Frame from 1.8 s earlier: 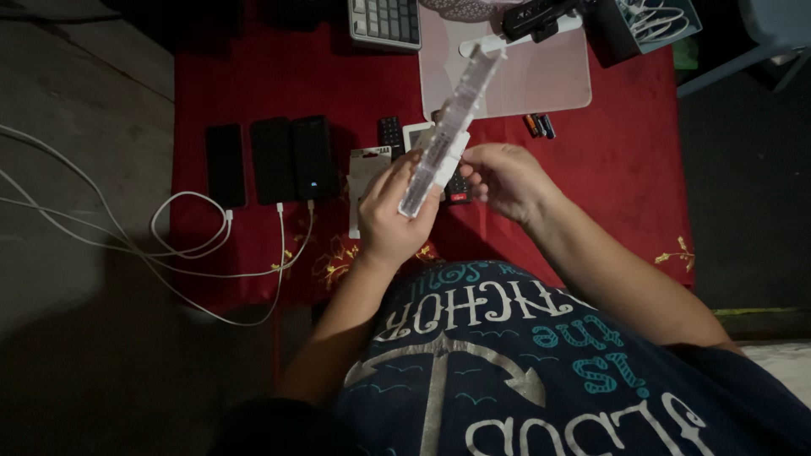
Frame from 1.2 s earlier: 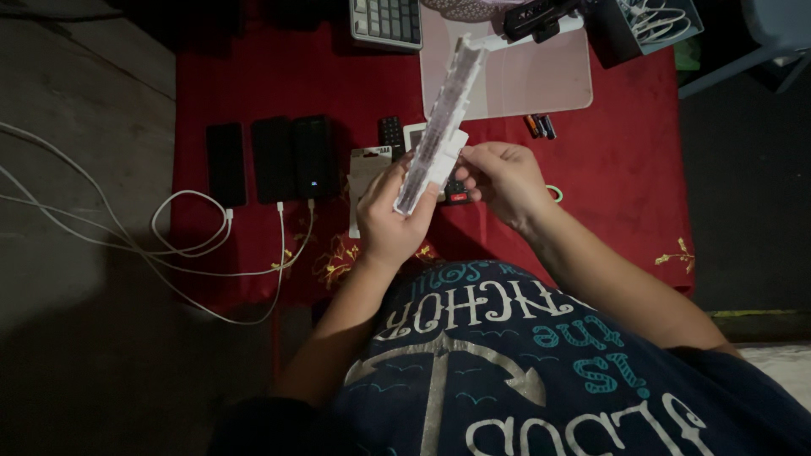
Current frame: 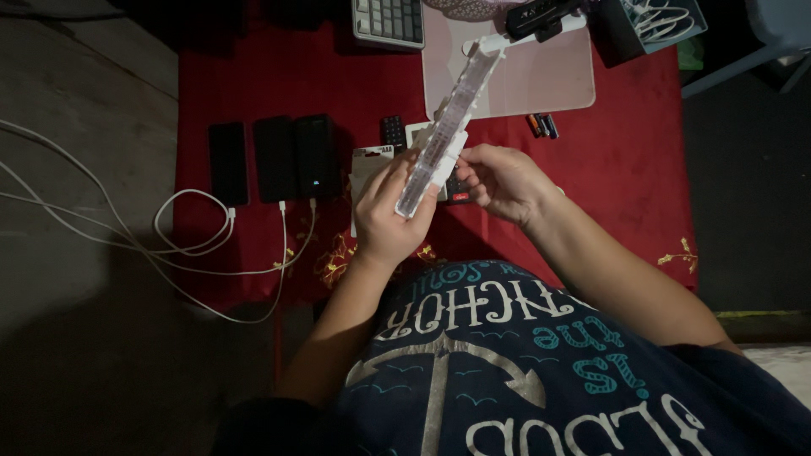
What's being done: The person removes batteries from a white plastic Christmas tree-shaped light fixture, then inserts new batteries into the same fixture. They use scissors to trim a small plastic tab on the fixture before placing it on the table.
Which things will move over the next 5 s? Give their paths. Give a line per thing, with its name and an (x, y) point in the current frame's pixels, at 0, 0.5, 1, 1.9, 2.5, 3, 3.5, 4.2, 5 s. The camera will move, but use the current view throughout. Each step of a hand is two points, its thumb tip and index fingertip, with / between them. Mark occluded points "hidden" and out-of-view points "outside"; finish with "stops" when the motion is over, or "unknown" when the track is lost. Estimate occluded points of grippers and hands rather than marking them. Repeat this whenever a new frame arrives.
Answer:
white plastic tree-shaped fixture: (447, 129) (435, 124) (437, 124) (417, 133) (421, 138) (426, 145) (424, 147) (410, 144) (421, 137)
left hand: (435, 182)/(415, 153) (427, 178)/(408, 151) (428, 177)/(409, 151) (409, 177)/(403, 166) (410, 181)/(406, 169) (413, 185)/(413, 174) (408, 185)/(410, 176) (385, 177)/(390, 162) (406, 186)/(408, 172)
right hand: (467, 151)/(464, 162) (471, 140)/(463, 155) (469, 143)/(461, 160) (507, 185)/(507, 174) (519, 153)/(517, 147) (457, 205)/(452, 157) (455, 202)/(471, 173) (473, 200)/(481, 199) (459, 182)/(481, 157)

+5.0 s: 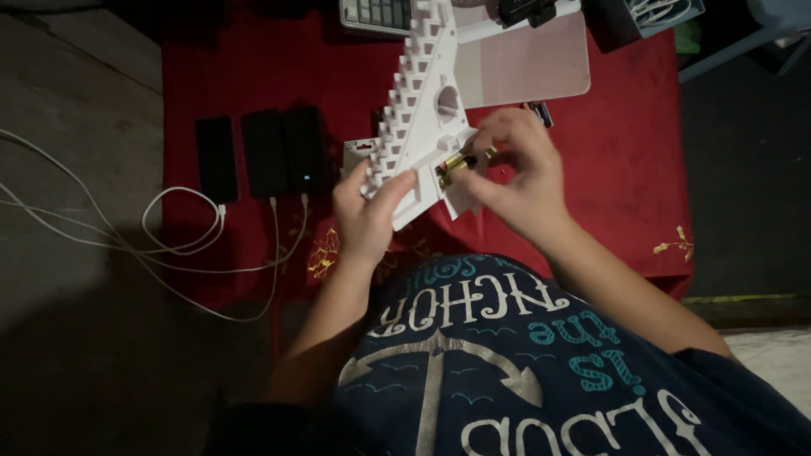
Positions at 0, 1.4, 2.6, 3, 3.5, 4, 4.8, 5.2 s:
white plastic tree-shaped fixture: (419, 127) (402, 125) (406, 129) (399, 128) (406, 128) (411, 129) (376, 129) (379, 130)
gold AA battery: (454, 162) (491, 145) hidden hidden hidden hidden hidden hidden
gold AA battery: (454, 174) (454, 174) (454, 174) (428, 160) (431, 158) (439, 161) (477, 154) (481, 158)
left hand: (404, 178)/(406, 164) (377, 168)/(381, 156) (390, 175)/(391, 160) (385, 173)/(383, 161) (396, 179)/(391, 167) (400, 180)/(396, 168) (357, 178)/(358, 157) (362, 178)/(363, 159)
right hand: (459, 174)/(482, 148) (512, 147)/(505, 131) (438, 204)/(429, 161) (443, 187)/(453, 151) (464, 162)/(453, 149) (461, 161)/(469, 158) (499, 154)/(490, 140) (502, 159)/(494, 145)

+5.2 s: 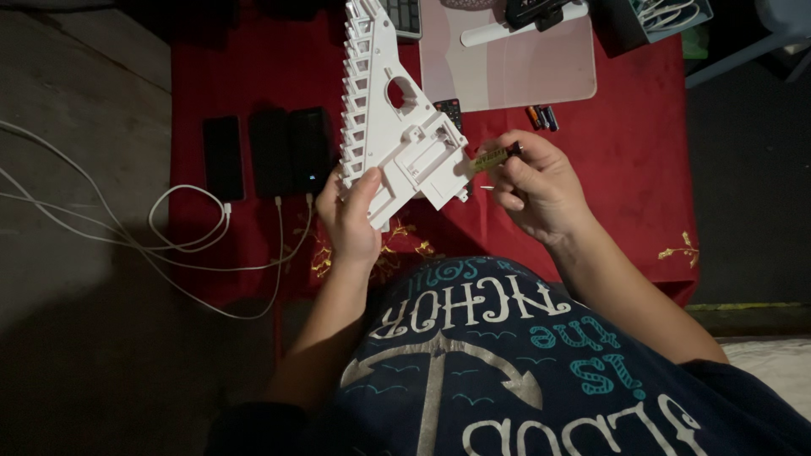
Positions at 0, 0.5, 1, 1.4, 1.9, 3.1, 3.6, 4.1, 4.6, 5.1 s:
white plastic tree-shaped fixture: (389, 127) (400, 127) (403, 125) (409, 131) (381, 135) (403, 133) (395, 128) (389, 114) (479, 137) (481, 149)
gold AA battery: hidden hidden hidden hidden (496, 141) (456, 151) (432, 160) stops
gold AA battery: (494, 157) (456, 150) (435, 150) (437, 152) (423, 152) stops
left hand: (370, 174)/(372, 155) (389, 173)/(392, 167) (396, 176)/(401, 168) (400, 180)/(402, 172) (365, 179)/(366, 166) (391, 177)/(392, 166) (386, 177)/(388, 165) (392, 172)/(390, 157) (489, 232)/(474, 178) (429, 169)/(409, 126)
right hand: (512, 160)/(504, 145) (465, 168)/(467, 142) (433, 174)/(465, 120) (437, 169)/(451, 133) (517, 122)/(502, 109) (458, 157)/(456, 146) (456, 153)/(456, 140) (442, 165)/(444, 124) (519, 126)/(459, 120) (516, 131)/(463, 125)

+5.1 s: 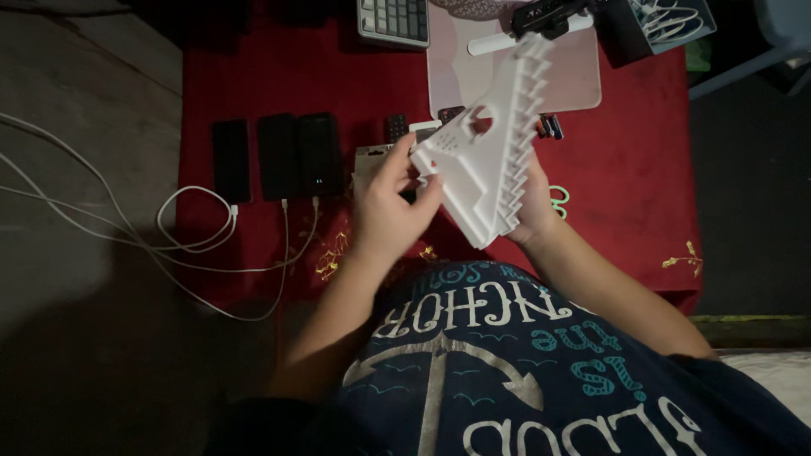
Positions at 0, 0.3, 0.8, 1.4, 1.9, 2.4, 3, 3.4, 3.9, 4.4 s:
white plastic tree-shaped fixture: (488, 152) (480, 163) (489, 151) (439, 134) (454, 129) (428, 131) (420, 134) (409, 129) (424, 127) (416, 140)
gold AA battery: (446, 149) (446, 149) (446, 149) (446, 149) (446, 149) (446, 149) (446, 149) (446, 149) (465, 152) hidden
left hand: (439, 173)/(418, 131) (429, 174)/(415, 152) (447, 183)/(436, 156) (457, 192)/(448, 156) (429, 190)/(431, 170) (413, 191)/(415, 174) (401, 191)/(409, 177) (396, 190)/(401, 173) (413, 195)/(413, 183) (405, 193)/(406, 190)
right hand: (520, 134)/(468, 130) (511, 140)/(464, 143) (519, 131)/(469, 131) (464, 160)/(481, 107) (439, 211)/(426, 186) (470, 171)/(474, 150) (485, 167)/(485, 153) (464, 177)/(467, 138) (449, 169)/(481, 128) (479, 156)/(483, 120)

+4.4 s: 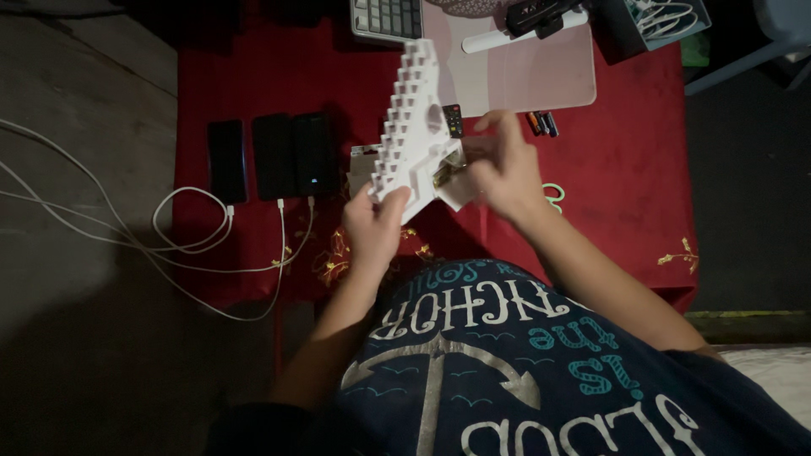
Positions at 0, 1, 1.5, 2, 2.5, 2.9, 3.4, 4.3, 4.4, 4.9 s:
white plastic tree-shaped fixture: (416, 139) (412, 134) (422, 144) (402, 144) (386, 134) (384, 136) (384, 137) (377, 141) (366, 139) (374, 133)
gold AA battery: (446, 176) (441, 168) (445, 183) (453, 162) (478, 147) (502, 132) stops
gold AA battery: (492, 164) (492, 164) (492, 164) (492, 164) (492, 164) (492, 164) (481, 158) (468, 142) (468, 141) (488, 132)
gold AA battery: (500, 158) (500, 158) (500, 158) (500, 158) (500, 158) (500, 158) (487, 152) (483, 136) (488, 137) (515, 123)
left hand: (402, 192)/(404, 189) (398, 198)/(396, 187) (410, 197)/(409, 184) (384, 189)/(384, 182) (366, 186)/(365, 173) (361, 188)/(361, 173) (363, 189)/(365, 176) (357, 191)/(357, 178) (349, 189)/(349, 179) (352, 189)/(351, 173)
right hand: (478, 159)/(483, 123) (440, 184)/(462, 129) (439, 193)/(456, 146) (483, 172)/(462, 152) (525, 153)/(530, 147) (530, 163)/(527, 151) (482, 164)/(488, 152) (471, 142)/(456, 139) (478, 154)/(456, 141) (495, 132)/(482, 129)

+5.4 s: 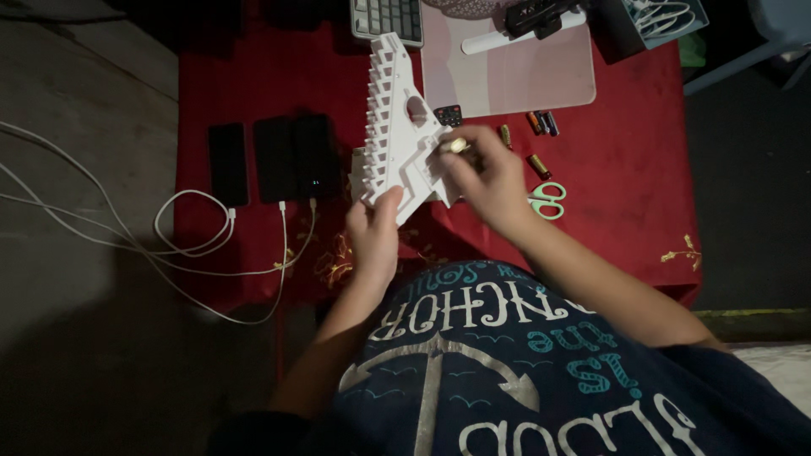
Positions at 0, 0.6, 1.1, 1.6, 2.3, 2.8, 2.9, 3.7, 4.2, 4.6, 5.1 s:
white plastic tree-shaped fixture: (402, 137) (400, 147) (403, 146) (417, 156) (408, 150) stops
gold AA battery: (455, 147) (432, 170) (440, 173) (449, 184) (461, 160) (479, 153) (481, 153) (445, 168) (449, 164) (440, 179) (438, 173)
left hand: (393, 190)/(394, 183) (395, 193)/(400, 185) (397, 195)/(401, 190) (409, 201)/(412, 194) (398, 198)/(400, 188) (394, 196)/(398, 185) (394, 197)/(399, 184) (400, 198)/(405, 189) (406, 199)/(410, 189) (402, 201)/(406, 189) (408, 203)/(411, 195)
right hand: (448, 159)/(450, 139) (442, 160)/(440, 147) (471, 148)/(468, 140) (447, 198)/(446, 184) (476, 152)/(469, 152) (493, 135)/(476, 145) (493, 133)/(465, 132) (444, 188)/(444, 158) (455, 176)/(456, 162) (436, 190)/(442, 173) (435, 186)/(449, 163)

